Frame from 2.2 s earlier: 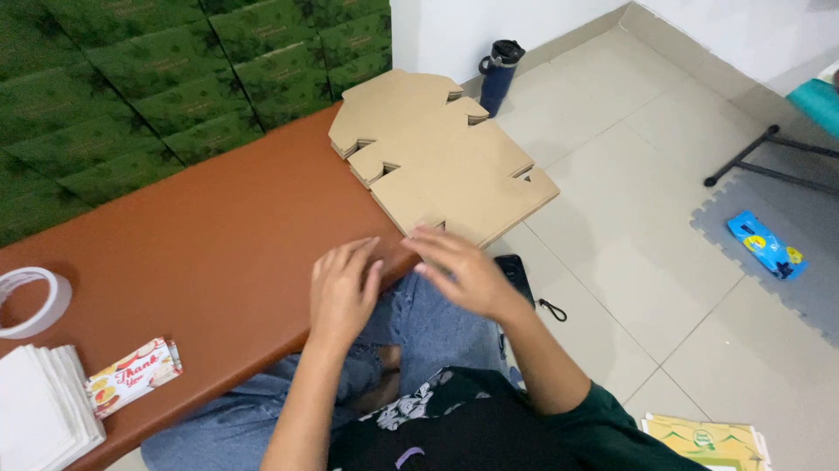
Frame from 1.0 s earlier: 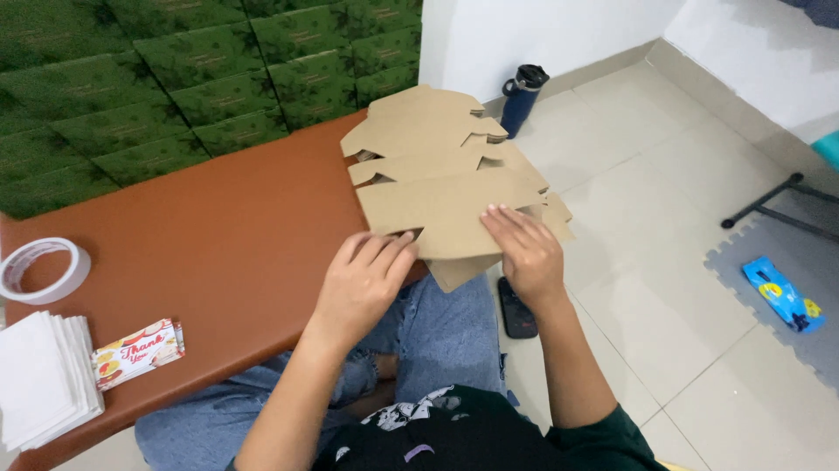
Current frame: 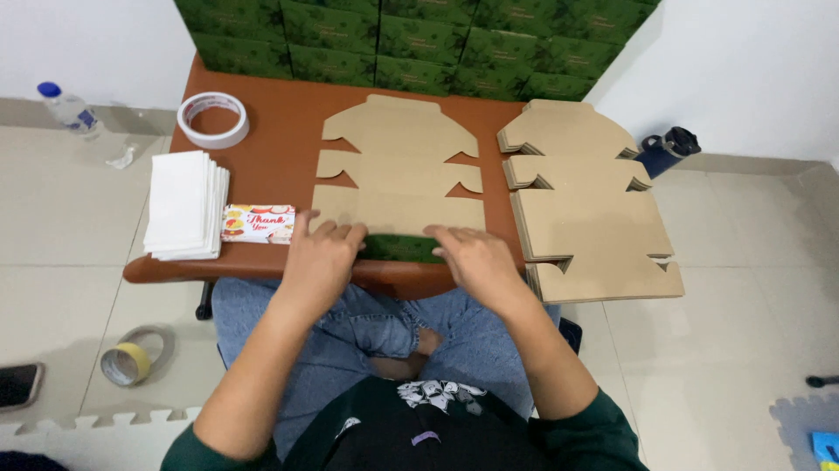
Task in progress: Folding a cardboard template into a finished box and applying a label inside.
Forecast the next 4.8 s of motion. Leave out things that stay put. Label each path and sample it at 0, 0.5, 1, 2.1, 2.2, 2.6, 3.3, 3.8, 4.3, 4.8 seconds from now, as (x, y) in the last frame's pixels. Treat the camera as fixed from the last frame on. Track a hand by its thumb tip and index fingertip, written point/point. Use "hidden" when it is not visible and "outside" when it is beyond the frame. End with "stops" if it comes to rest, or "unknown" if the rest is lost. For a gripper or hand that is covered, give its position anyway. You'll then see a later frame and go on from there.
cardboard box template, brown inside and green outside: (400, 183) (408, 185) (418, 179) (417, 206) (414, 198) (408, 187) (413, 186) (406, 195) (406, 195) (406, 182)
left hand: (359, 243)/(359, 236) (374, 240)/(372, 217) (326, 251)/(342, 193) (349, 269)/(361, 262) (356, 239)/(350, 231) (350, 201)/(332, 169) (351, 209)/(326, 148) (382, 203)/(357, 173) (381, 198)/(347, 143) (345, 178)/(339, 104)
right hand: (439, 248)/(430, 229) (448, 246)/(441, 224) (352, 277)/(353, 221) (501, 272)/(488, 266) (496, 244)/(494, 239) (472, 198)/(491, 166) (352, 204)/(349, 171) (426, 197)/(435, 170) (442, 189)/(459, 157) (460, 181)/(467, 140)

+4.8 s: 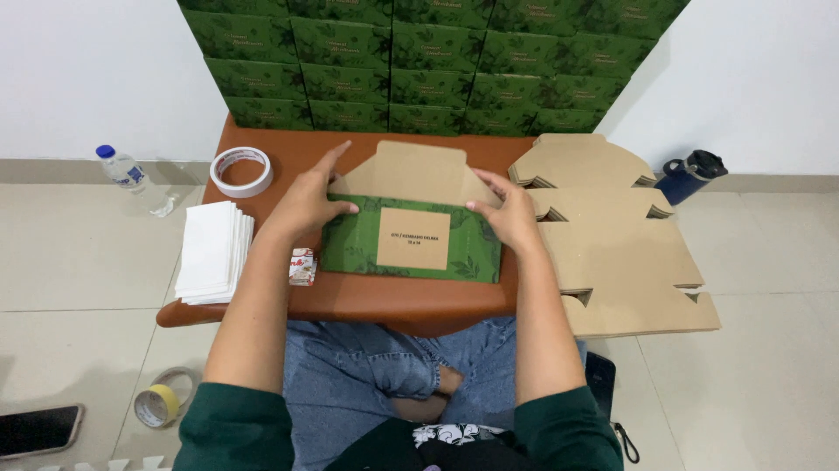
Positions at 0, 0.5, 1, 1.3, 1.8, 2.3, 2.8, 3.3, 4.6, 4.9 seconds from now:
left hand: (355, 214)/(348, 145) (351, 191)/(357, 193) (352, 190)/(338, 168) (411, 206)/(413, 174) (417, 223)/(400, 168) (410, 223)/(396, 160) (365, 202)/(374, 187) (403, 206)/(397, 180) (388, 166)/(379, 138) (395, 175)/(385, 144)
right hand: (468, 211)/(474, 171) (488, 188)/(477, 182) (474, 194)/(479, 172) (444, 194)/(435, 175) (426, 214)/(430, 178) (447, 198)/(428, 182) (447, 226)/(427, 212) (419, 219)/(413, 194) (381, 207)/(378, 175) (403, 203)/(407, 174)

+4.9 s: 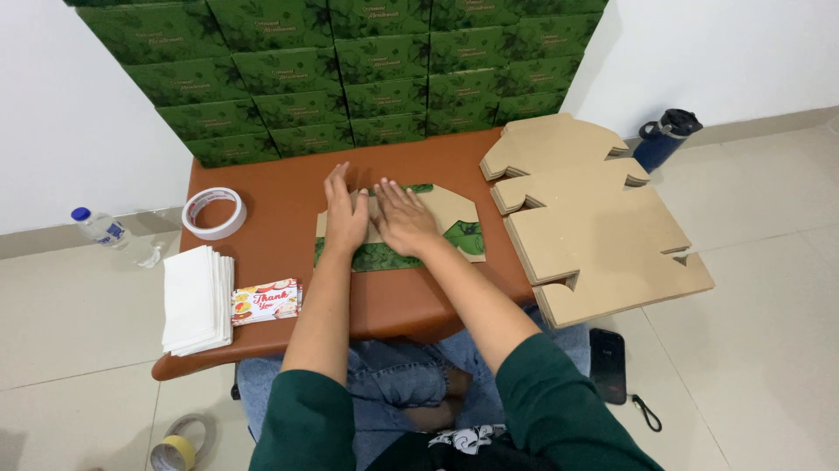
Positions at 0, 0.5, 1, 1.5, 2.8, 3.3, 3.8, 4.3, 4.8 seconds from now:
cardboard box template, brown inside and green outside: (399, 229) (404, 225) (396, 227) (391, 228) (402, 225) (385, 219) (353, 243) (366, 247) (361, 240)
left hand: (363, 191)/(347, 162) (398, 210)/(399, 195) (370, 201)/(374, 178) (363, 203)/(349, 179) (389, 193)/(379, 169) (315, 165)/(308, 164) (251, 248)/(239, 252) (227, 255)/(207, 247) (433, 275)/(435, 249)
right hand: (377, 217)/(377, 187) (441, 215)/(471, 196) (405, 232)/(409, 207) (401, 191)/(413, 166) (387, 244)/(403, 212) (403, 276)/(405, 253) (404, 261)/(409, 222) (483, 253)/(469, 246) (478, 272)/(465, 264)

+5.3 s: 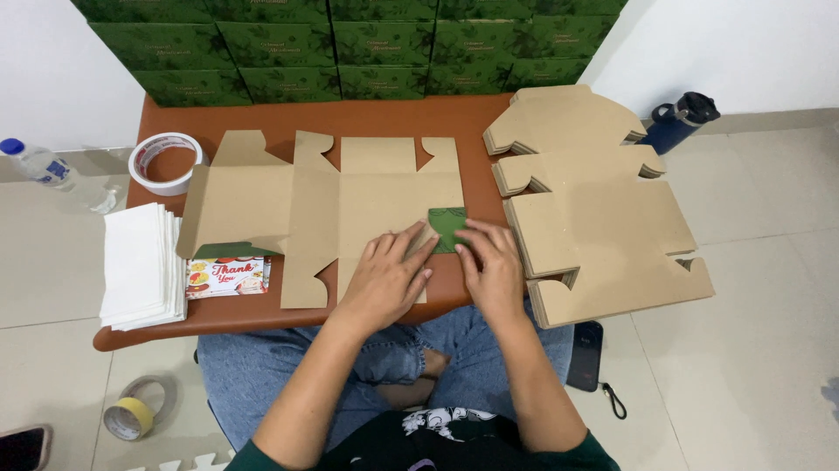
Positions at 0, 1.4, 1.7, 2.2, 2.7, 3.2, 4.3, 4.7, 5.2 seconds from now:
cardboard box template, brown inside and green outside: (341, 217) (332, 205) (332, 211) (339, 210) (326, 208) (352, 194) (356, 188) (359, 188) (347, 198)
left hand: (428, 271)/(436, 241) (362, 289)/(342, 264) (388, 289)/(384, 256) (404, 282)/(396, 245) (381, 303)/(370, 259) (356, 296)/(313, 251) (373, 246)/(333, 214) (362, 235)/(314, 203) (373, 234)/(338, 204)
right hand: (461, 247)/(455, 234) (415, 259)/(410, 246) (408, 250)/(428, 202) (420, 275)/(409, 247) (399, 283)/(391, 246) (425, 265)/(420, 235) (414, 276)/(411, 242) (387, 314)/(384, 272) (354, 335)/(344, 317)

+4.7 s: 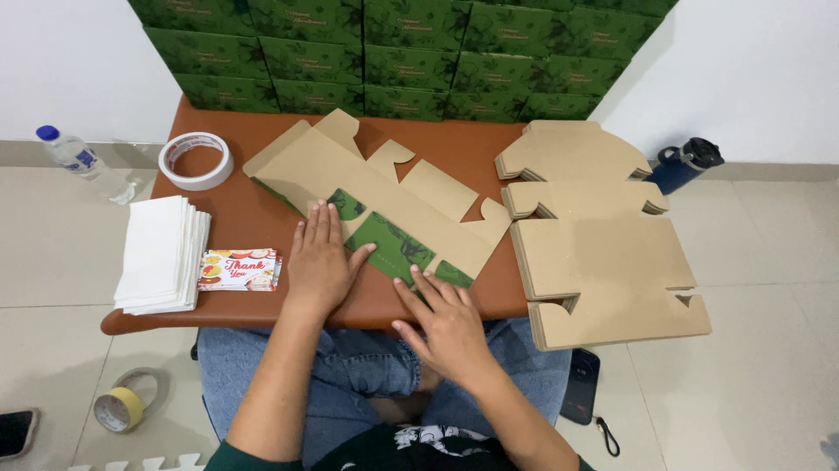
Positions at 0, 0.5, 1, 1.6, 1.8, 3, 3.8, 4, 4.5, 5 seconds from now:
cardboard box template, brown inside and green outside: (378, 199) (365, 207) (360, 214) (354, 210) (352, 210) (346, 205) (350, 207) (347, 207) stops
left hand: (375, 245)/(331, 209) (386, 244)/(355, 212) (402, 255)/(366, 216) (395, 251)/(369, 213) (409, 259)/(370, 215) (411, 267)/(383, 223) (414, 265)/(361, 216) stops
right hand: (394, 324)/(394, 282) (361, 341)/(353, 322) (451, 276)/(487, 255) (418, 311)/(422, 271) (417, 290)/(415, 260) (421, 270)/(412, 246) (386, 209)/(382, 186) (381, 201)/(383, 173) (379, 203)/(367, 178) (359, 192)/(349, 159)

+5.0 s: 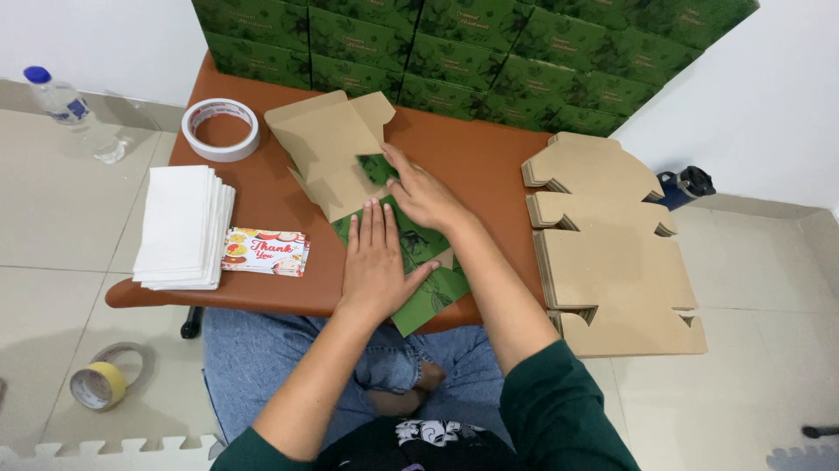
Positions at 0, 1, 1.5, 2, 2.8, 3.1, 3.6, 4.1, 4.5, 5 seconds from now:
cardboard box template, brown inside and green outside: (374, 200) (410, 197) (410, 193) (406, 194) (401, 188) (398, 188) (401, 194) (454, 224) (450, 213) (443, 211)
left hand: (439, 264)/(389, 209) (429, 249)/(429, 249) (428, 242)/(427, 252) (424, 239)/(427, 243) (419, 244)/(420, 251) (429, 248)/(424, 254) (427, 267)/(436, 272) (374, 228)/(391, 218) (447, 332)/(451, 302) (436, 296)/(435, 297)
right hand: (394, 185)/(387, 149) (529, 263)/(531, 243) (466, 275)/(467, 273) (461, 274)/(462, 272) (448, 273)/(448, 270) (438, 270)/(435, 266) (492, 266)/(476, 244) (476, 316)/(468, 312) (470, 277)/(457, 261) (456, 275)/(449, 271)

